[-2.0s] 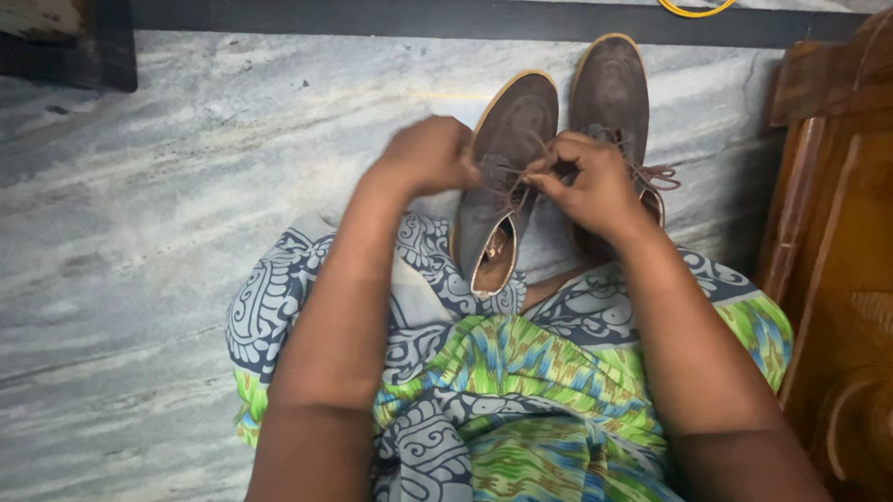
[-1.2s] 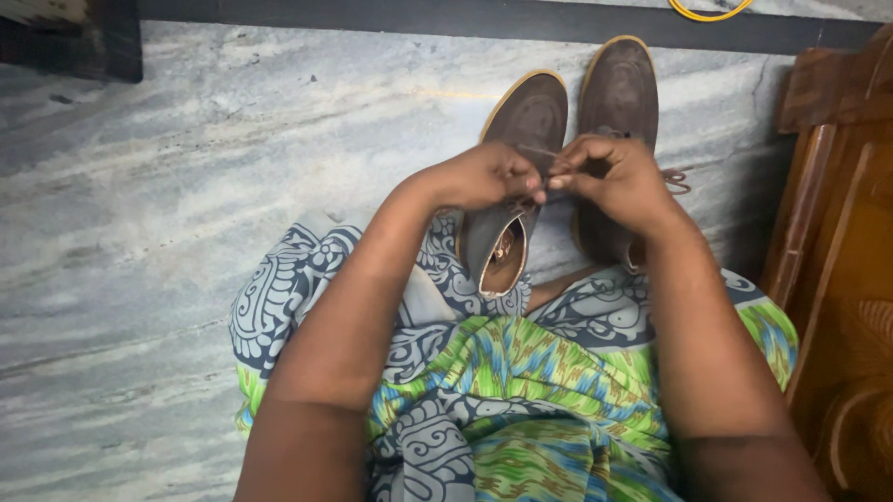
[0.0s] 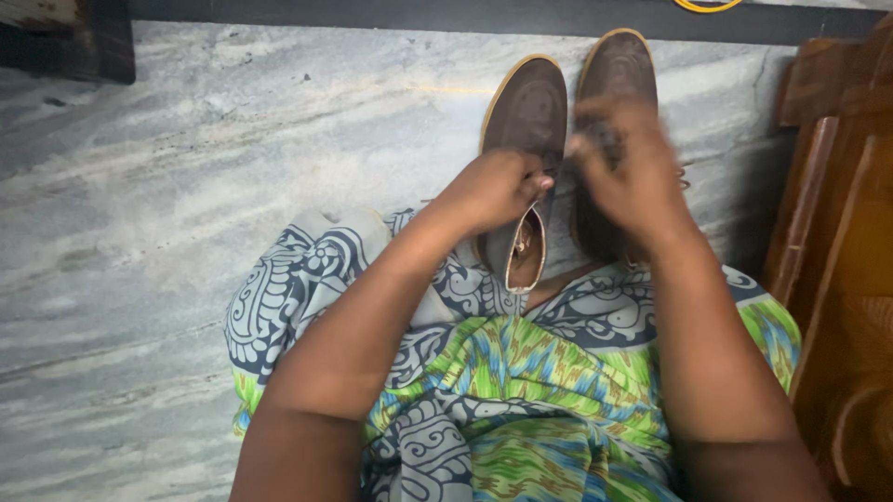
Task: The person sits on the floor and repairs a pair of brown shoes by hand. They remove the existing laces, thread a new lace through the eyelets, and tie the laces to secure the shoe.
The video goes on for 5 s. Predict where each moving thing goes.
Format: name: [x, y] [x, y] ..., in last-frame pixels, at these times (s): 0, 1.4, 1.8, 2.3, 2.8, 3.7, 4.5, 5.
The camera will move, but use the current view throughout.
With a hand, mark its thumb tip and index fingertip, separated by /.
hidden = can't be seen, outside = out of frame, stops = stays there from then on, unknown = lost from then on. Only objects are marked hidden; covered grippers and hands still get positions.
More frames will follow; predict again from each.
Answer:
left hand: [547, 185]/[532, 186] [555, 183]/[553, 187] [549, 188]/[539, 182] [559, 188]/[553, 190] [552, 192]/[550, 195] [545, 178]/[541, 182] [559, 187]/[548, 191] [558, 175]/[550, 192]
right hand: [581, 147]/[590, 116] [576, 155]/[578, 148] [568, 174]/[563, 182] [573, 167]/[577, 168] [564, 197]/[565, 188] [577, 197]/[578, 188] [566, 198]/[571, 189] [581, 187]/[578, 173]

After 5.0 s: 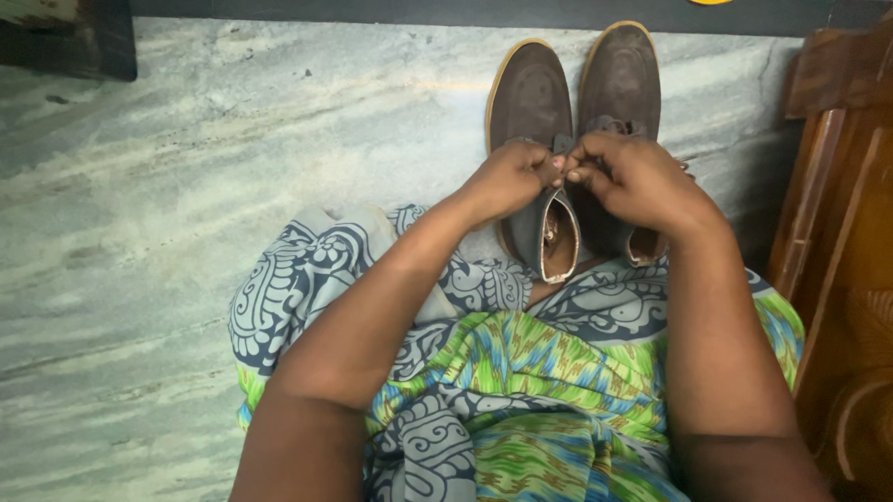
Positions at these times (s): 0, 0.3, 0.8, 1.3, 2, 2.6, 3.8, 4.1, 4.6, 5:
left hand: [560, 167]/[552, 186] [556, 160]/[553, 184] [544, 161]/[541, 174] [540, 161]/[532, 175] [524, 179]/[519, 175] [524, 177]/[517, 179] [525, 176]/[528, 162] [522, 174]/[529, 161] [530, 178]/[531, 166] [529, 179]/[532, 165]
right hand: [583, 179]/[580, 165] [595, 143]/[585, 146] [594, 139]/[582, 143] [593, 147]/[586, 145] [556, 171]/[549, 169] [542, 178]/[537, 171] [543, 171]/[531, 169] [548, 170]/[536, 166] [547, 167]/[542, 166] [556, 158]/[548, 147]

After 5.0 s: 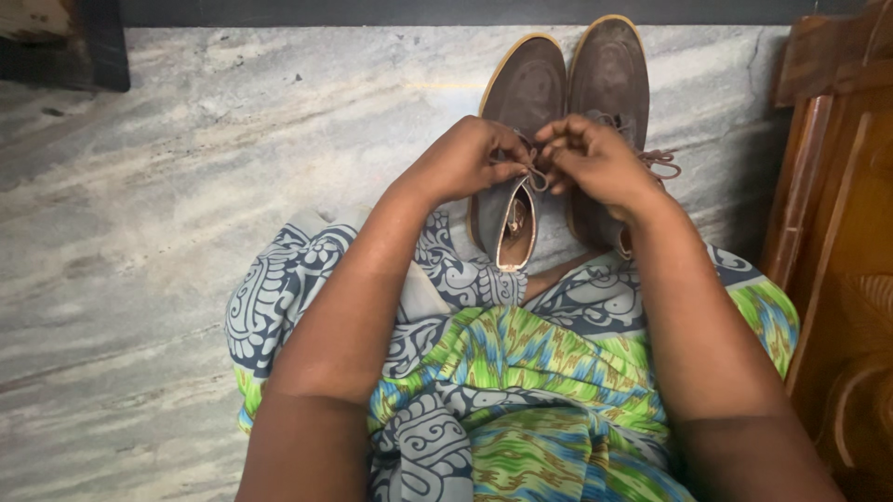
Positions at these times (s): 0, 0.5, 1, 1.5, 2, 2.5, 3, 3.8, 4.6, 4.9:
left hand: [523, 174]/[526, 161] [518, 174]/[518, 164] [518, 174]/[512, 169] [518, 173]/[514, 169] [517, 174]/[513, 170] [516, 179]/[522, 168] [518, 178]/[524, 167] [521, 179]/[525, 169] [485, 169]/[480, 162] [465, 131]/[463, 138]
right hand: [550, 153]/[542, 141] [542, 187]/[544, 176] [532, 185]/[537, 167] [534, 198]/[540, 170] [540, 196]/[545, 180] [547, 169]/[537, 152] [545, 170]/[538, 158] [538, 157]/[536, 142] [534, 187]/[520, 172] [537, 181]/[519, 171]

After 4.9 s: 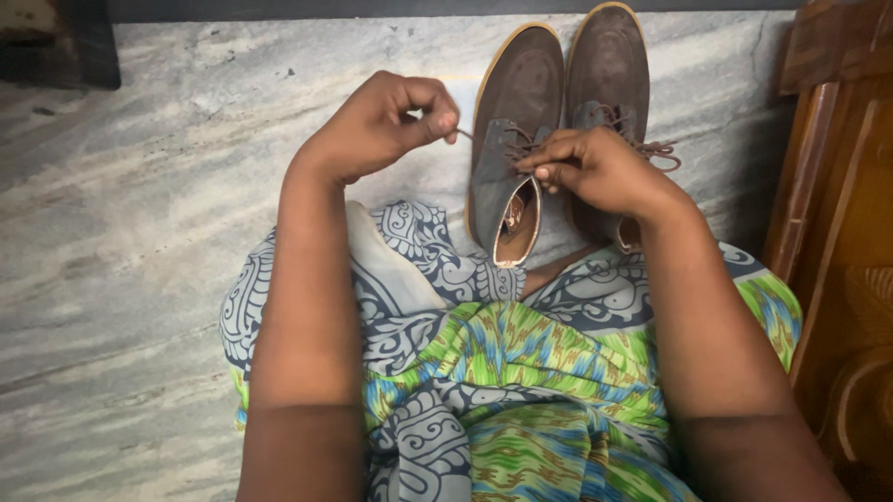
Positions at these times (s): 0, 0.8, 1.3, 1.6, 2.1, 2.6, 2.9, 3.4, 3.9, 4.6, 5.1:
left hand: [461, 127]/[460, 135] [497, 172]/[499, 163] [523, 174]/[523, 167] [520, 161]/[520, 158] [518, 166]/[515, 162] [512, 180]/[537, 158] [517, 179]/[536, 159] [514, 185]/[541, 159] [504, 171]/[514, 145] [517, 191]/[534, 166] [522, 176]/[536, 143]
right hand: [537, 177]/[518, 167] [537, 172]/[528, 170] [543, 174]/[538, 164] [542, 173]/[537, 161] [536, 168]/[526, 169] [544, 162]/[542, 174] [546, 168]/[536, 176] [550, 167]/[534, 173] stops

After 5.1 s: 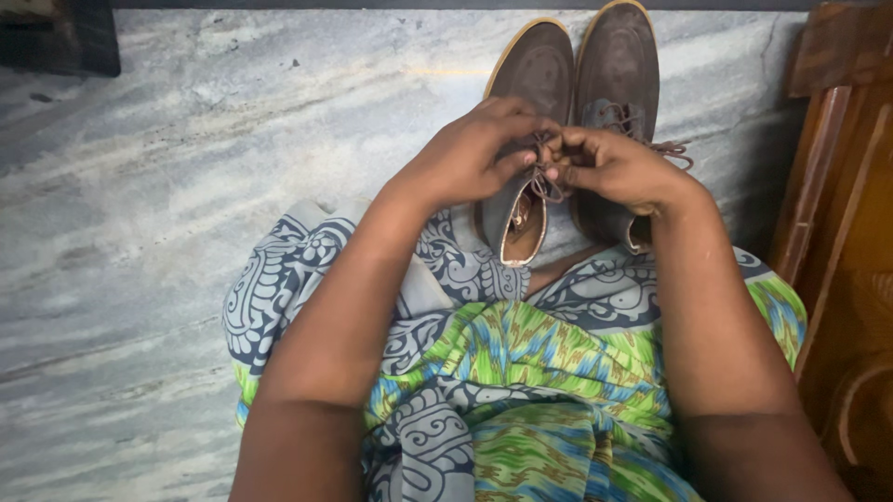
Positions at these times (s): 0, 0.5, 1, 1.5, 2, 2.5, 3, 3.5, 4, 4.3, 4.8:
brown lace-up shoe: [526, 139] [527, 138] [527, 136] [530, 138] [525, 130] [455, 83] [479, 83] stops
brown lace-up shoe: [617, 121] [617, 121] [617, 121] [617, 121] [617, 121] [617, 128] [552, 176] [553, 174] stops
left hand: [535, 164]/[550, 130] [533, 161]/[532, 145] [519, 146]/[516, 137] [515, 136]/[515, 132] [516, 189]/[544, 143] [438, 92]/[462, 47] [525, 192]/[557, 163] [526, 195]/[530, 186] [523, 194]/[526, 185] [518, 189]/[519, 181] [533, 80]/[529, 76]
right hand: [551, 177]/[537, 164] [570, 165]/[557, 155] [562, 177]/[562, 172] [563, 194]/[563, 192] [692, 151]/[683, 107] [643, 178]/[612, 136] [585, 222]/[567, 178] [569, 232]/[565, 203] [573, 202]/[574, 194] [610, 158]/[602, 165] [722, 68]/[716, 87]

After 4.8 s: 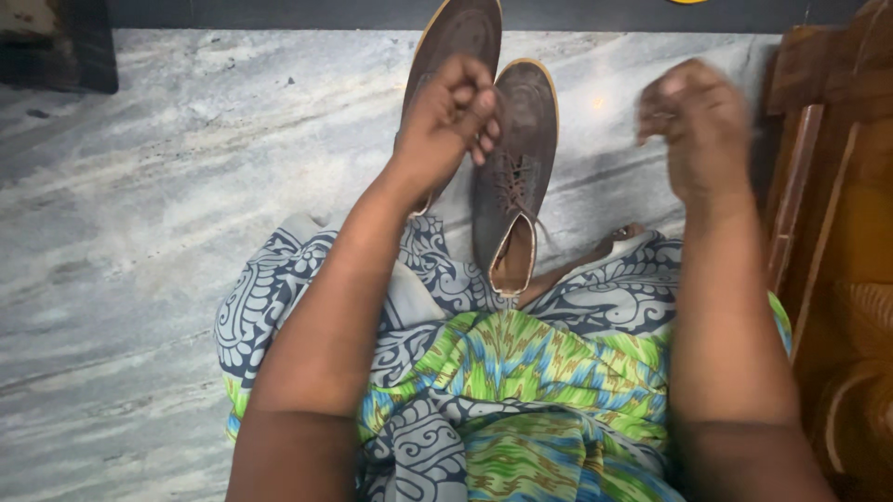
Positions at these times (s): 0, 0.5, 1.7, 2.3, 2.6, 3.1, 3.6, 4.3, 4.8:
brown lace-up shoe: [515, 176] [513, 177] [513, 178] [514, 177] [518, 163] [527, 151] [529, 154] [528, 152] [532, 146]
left hand: [495, 97]/[492, 93] [480, 66]/[465, 43] [459, 70]/[449, 61] [515, 220]/[503, 209] [527, 171]/[520, 162] [498, 142]/[500, 135] [550, 185]/[543, 176] [520, 105]/[480, 58] [515, 186]/[531, 147]
right hand: [668, 83]/[664, 100] [525, 203]/[519, 196] [657, 76]/[655, 68] [538, 215]/[531, 200] [545, 175]/[544, 161] [567, 171]/[559, 168] [705, 104]/[675, 125] [548, 206]/[542, 156] [573, 188]/[556, 151]

